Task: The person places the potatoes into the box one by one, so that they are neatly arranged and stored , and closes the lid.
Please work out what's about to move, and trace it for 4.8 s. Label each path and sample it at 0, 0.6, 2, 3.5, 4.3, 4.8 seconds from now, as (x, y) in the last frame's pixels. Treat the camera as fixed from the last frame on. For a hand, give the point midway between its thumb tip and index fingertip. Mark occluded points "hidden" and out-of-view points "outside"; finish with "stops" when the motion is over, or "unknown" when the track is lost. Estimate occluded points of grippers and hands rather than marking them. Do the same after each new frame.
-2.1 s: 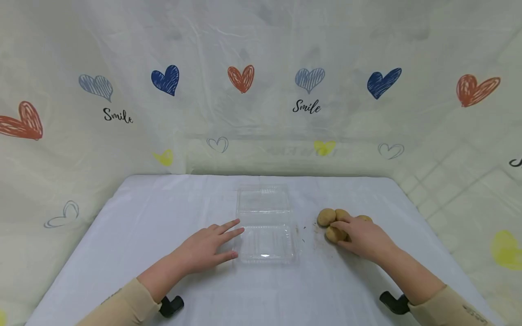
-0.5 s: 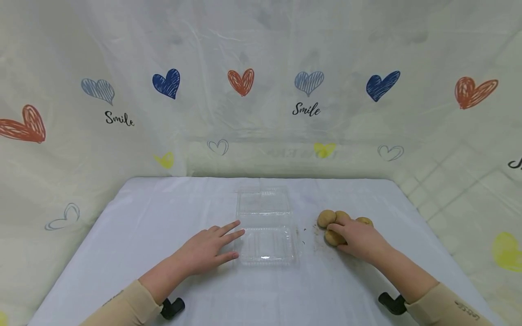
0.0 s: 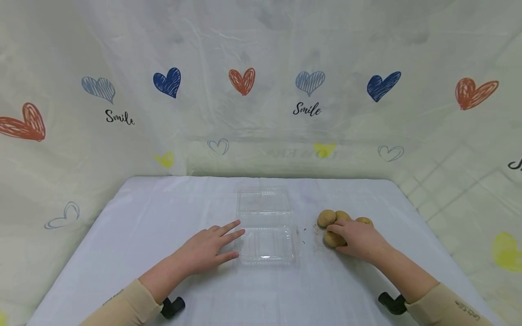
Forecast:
oval potato: (334, 238) (332, 234) (276, 237) (266, 249) (251, 250) (252, 249)
right hand: (342, 241) (338, 238) (281, 241) (272, 250) (258, 253) (258, 250)

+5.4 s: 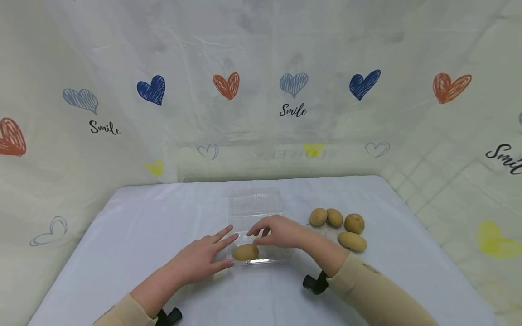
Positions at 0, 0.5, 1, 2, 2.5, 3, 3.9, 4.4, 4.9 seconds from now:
long oval potato: (352, 241) (352, 241) (352, 241) (352, 241) (351, 240) (351, 241) (349, 242) (341, 236) (316, 232)
right hand: (259, 242) (278, 234) (306, 232) (352, 237) (356, 243) (356, 244) (352, 245) (344, 239) (320, 235)

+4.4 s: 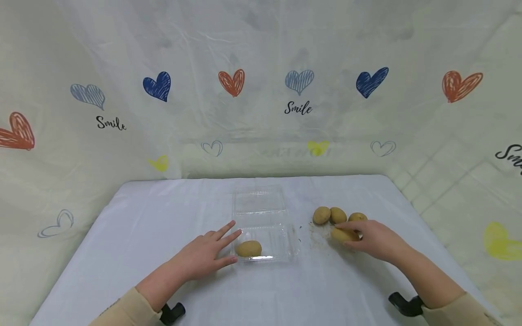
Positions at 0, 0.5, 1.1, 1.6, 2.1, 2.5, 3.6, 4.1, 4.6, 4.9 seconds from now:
long oval potato: (345, 235) (319, 230) (290, 232) (280, 239) (277, 246) stops
right hand: (347, 238) (324, 233) (294, 234) (284, 243) (279, 249) (279, 250) (280, 245) (286, 237) (306, 229) (321, 227)

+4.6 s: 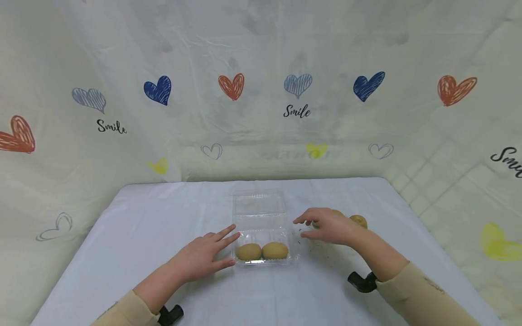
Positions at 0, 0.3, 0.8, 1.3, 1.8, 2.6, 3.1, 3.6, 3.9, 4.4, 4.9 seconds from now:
round darker potato: (358, 223) (358, 223) (358, 223) (358, 223) (357, 226) (358, 225) (360, 220) (349, 216) (337, 214) (307, 216) (282, 222)
right hand: (305, 231) (320, 229) (348, 226) (363, 223) (362, 225) (360, 227) (363, 221) (353, 216) (340, 215) (310, 217) (285, 224)

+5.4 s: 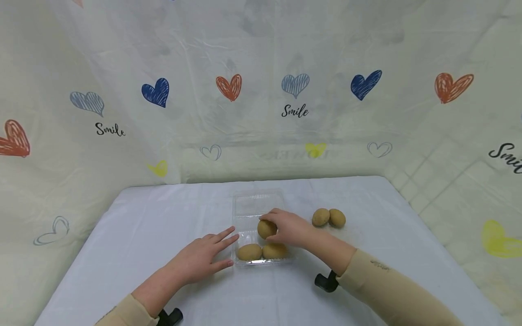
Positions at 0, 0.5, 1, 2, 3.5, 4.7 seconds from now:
round darker potato: (268, 229) (262, 235) (260, 235) (246, 235) stops
right hand: (270, 232) (266, 236) (265, 235) (253, 234) (286, 219) (326, 216)

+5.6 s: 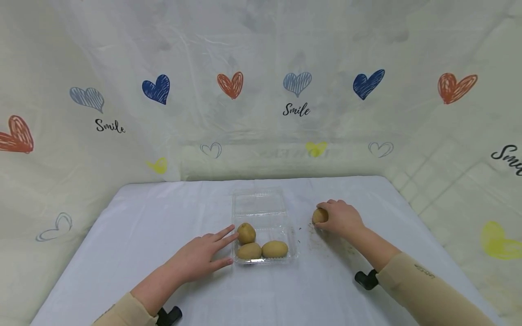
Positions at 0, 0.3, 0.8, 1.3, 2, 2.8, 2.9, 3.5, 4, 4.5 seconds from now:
small oval potato: (321, 216) (321, 214) (308, 214) (287, 218) (269, 230) (265, 236) stops
right hand: (325, 218) (325, 214) (313, 216) (291, 222) (273, 232) stops

